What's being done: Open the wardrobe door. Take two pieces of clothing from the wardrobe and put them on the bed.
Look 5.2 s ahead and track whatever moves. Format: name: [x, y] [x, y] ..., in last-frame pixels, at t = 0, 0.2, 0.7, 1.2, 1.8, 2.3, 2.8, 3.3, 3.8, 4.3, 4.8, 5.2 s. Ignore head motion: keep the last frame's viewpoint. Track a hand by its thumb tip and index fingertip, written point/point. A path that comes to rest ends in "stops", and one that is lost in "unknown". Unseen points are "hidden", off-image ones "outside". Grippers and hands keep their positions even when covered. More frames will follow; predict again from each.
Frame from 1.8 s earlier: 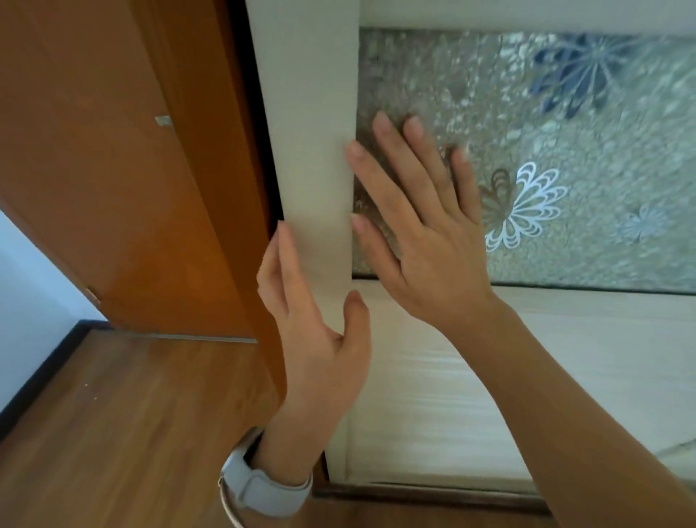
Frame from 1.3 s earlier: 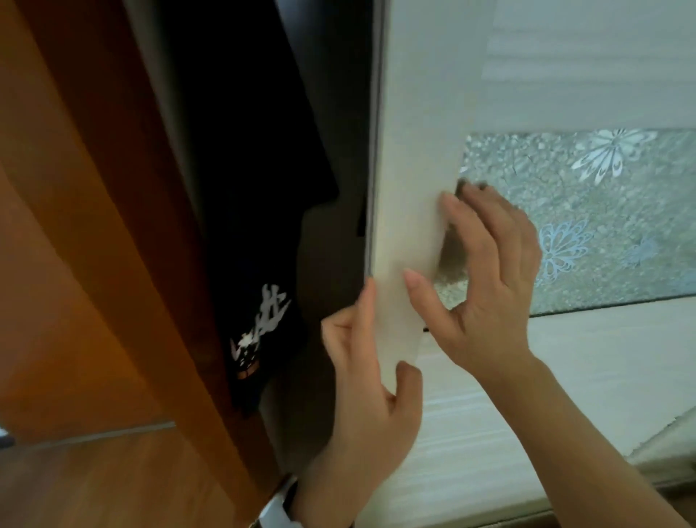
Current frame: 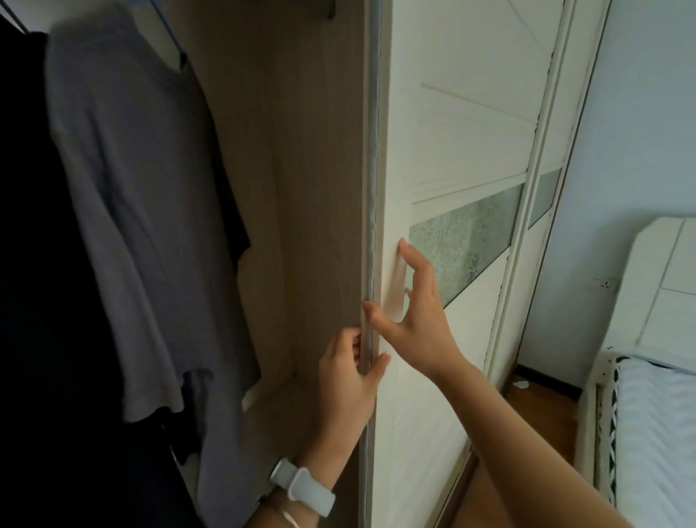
white sliding wardrobe door: [457, 250] [463, 241] [451, 220] [451, 220] hidden hidden hidden hidden hidden hidden hidden hidden
gray T-shirt on blue hanger: [158, 240] [158, 240] [158, 240] [158, 240] [136, 166] [7, 142] outside hidden hidden hidden hidden hidden
black trousers on purple hanger: [54, 370] [54, 370] [54, 370] [54, 370] outside outside hidden hidden hidden hidden hidden hidden
left hand: [390, 352]/[370, 330] [402, 342]/[382, 323] [342, 326]/[350, 319] outside outside outside unknown
right hand: [361, 302]/[394, 242] [374, 295]/[406, 237] [337, 261]/[343, 220] [101, 12]/[86, 6] outside outside unknown

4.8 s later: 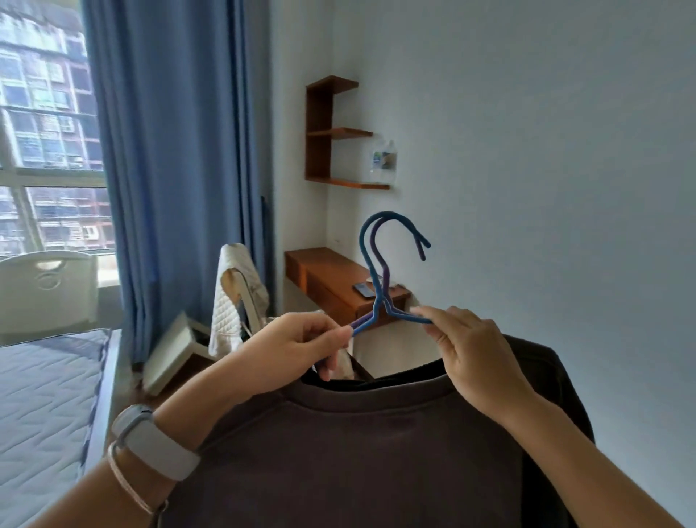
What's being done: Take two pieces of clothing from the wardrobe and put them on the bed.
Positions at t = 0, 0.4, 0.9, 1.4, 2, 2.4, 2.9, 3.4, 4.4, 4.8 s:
gray T-shirt on blue hanger: [353, 468] [262, 400] [168, 360] [80, 365] outside outside outside outside outside hidden
black trousers on purple hanger: [549, 479] [379, 313] [247, 304] [157, 313] [92, 268] [38, 260] outside outside outside hidden
left hand: [354, 331]/[347, 353] [212, 308]/[211, 285] [138, 269]/[132, 266] [58, 261]/[52, 253] outside outside outside outside [149, 409]/[154, 415] [229, 422]/[229, 423]
right hand: [421, 328]/[413, 309] [284, 269]/[282, 270] [200, 247]/[198, 244] [129, 247]/[122, 243] [9, 192]/outside outside outside outside [108, 395]/[115, 397] [75, 490]/[79, 488]

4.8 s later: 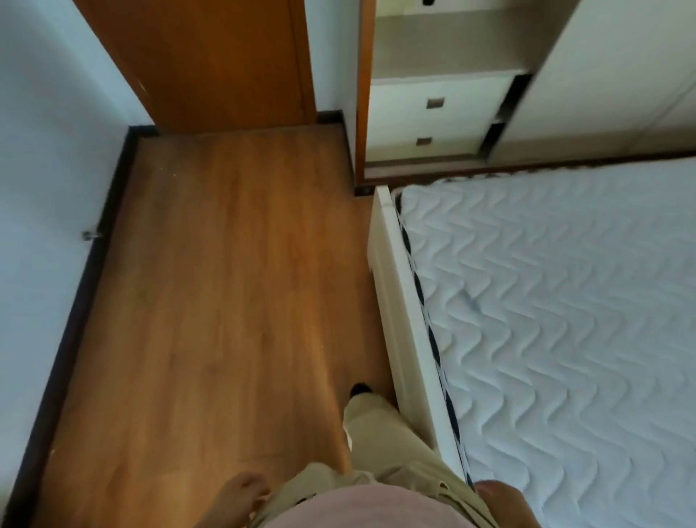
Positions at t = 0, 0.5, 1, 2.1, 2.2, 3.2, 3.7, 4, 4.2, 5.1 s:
left hand: [266, 490]/[268, 495] [236, 289]/[240, 295] [259, 148]/[263, 151] [375, 71]/[376, 70] [383, 71]/[385, 68] outside outside unknown
right hand: [470, 477]/[468, 487] [413, 242]/[407, 243] [387, 198]/[381, 196] [425, 131]/[422, 138] [439, 126]/[435, 127] outside outside outside outside outside

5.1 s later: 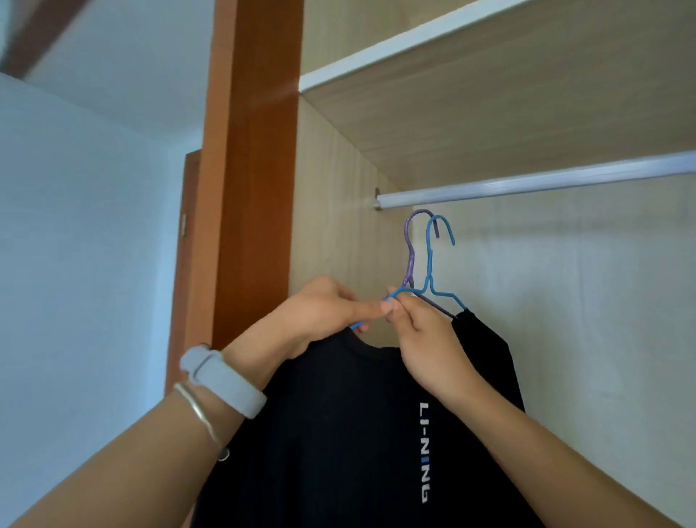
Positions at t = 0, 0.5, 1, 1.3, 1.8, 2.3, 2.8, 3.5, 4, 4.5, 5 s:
black Li-Ning T-shirt on blue hanger: [370, 446] outside outside outside hidden hidden hidden hidden hidden hidden hidden
navy printed shorts on purple hanger: [223, 479] outside hidden hidden hidden hidden hidden hidden hidden hidden hidden
left hand: [397, 295]/[373, 328] outside unknown
right hand: [393, 293]/[382, 308] [232, 448]/[236, 422] outside unknown

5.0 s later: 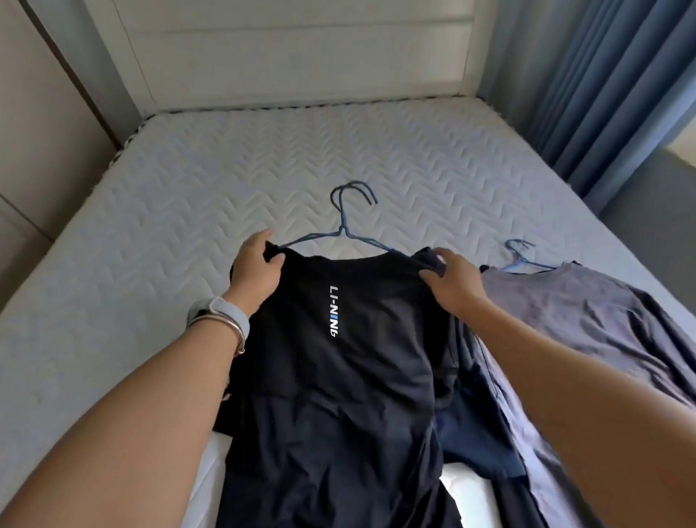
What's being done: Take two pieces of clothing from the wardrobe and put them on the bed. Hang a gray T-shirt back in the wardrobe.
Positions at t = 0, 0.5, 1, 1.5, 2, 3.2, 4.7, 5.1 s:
gray T-shirt on blue hanger: [593, 337] [593, 337] [593, 337] [593, 337] [593, 337] [593, 337] outside hidden
black Li-Ning T-shirt on blue hanger: [337, 392] [326, 427] stops
navy printed shorts on purple hanger: [473, 419] [220, 379] stops
left hand: [281, 252]/[271, 229] [277, 449]/[285, 440] outside outside outside [602, 363]/[578, 350] outside unknown
right hand: [424, 270]/[432, 254] [436, 429]/[429, 439] outside unknown

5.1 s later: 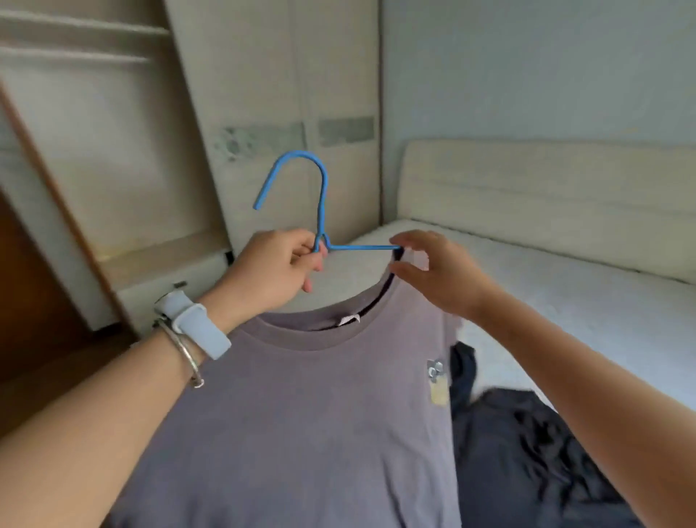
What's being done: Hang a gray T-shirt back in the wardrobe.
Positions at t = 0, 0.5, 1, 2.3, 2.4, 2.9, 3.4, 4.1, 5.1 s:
gray T-shirt on blue hanger: [315, 435] [36, 381] outside [43, 243] [61, 234] [122, 202] [134, 167] [87, 119] [80, 160]
left hand: [318, 253]/[326, 260] outside outside [4, 160]/[10, 160] [28, 159]/[32, 160] [95, 144]/[93, 141] [107, 121]/[105, 120] [65, 78]/[65, 77] [73, 131]/[64, 125]
right hand: [393, 261]/[388, 237] outside/[23, 199] outside [54, 163]/[64, 166] [66, 162]/[77, 166] [118, 148]/[124, 154] [110, 135]/[115, 139] [71, 84]/[75, 92] [45, 104]/[44, 102]

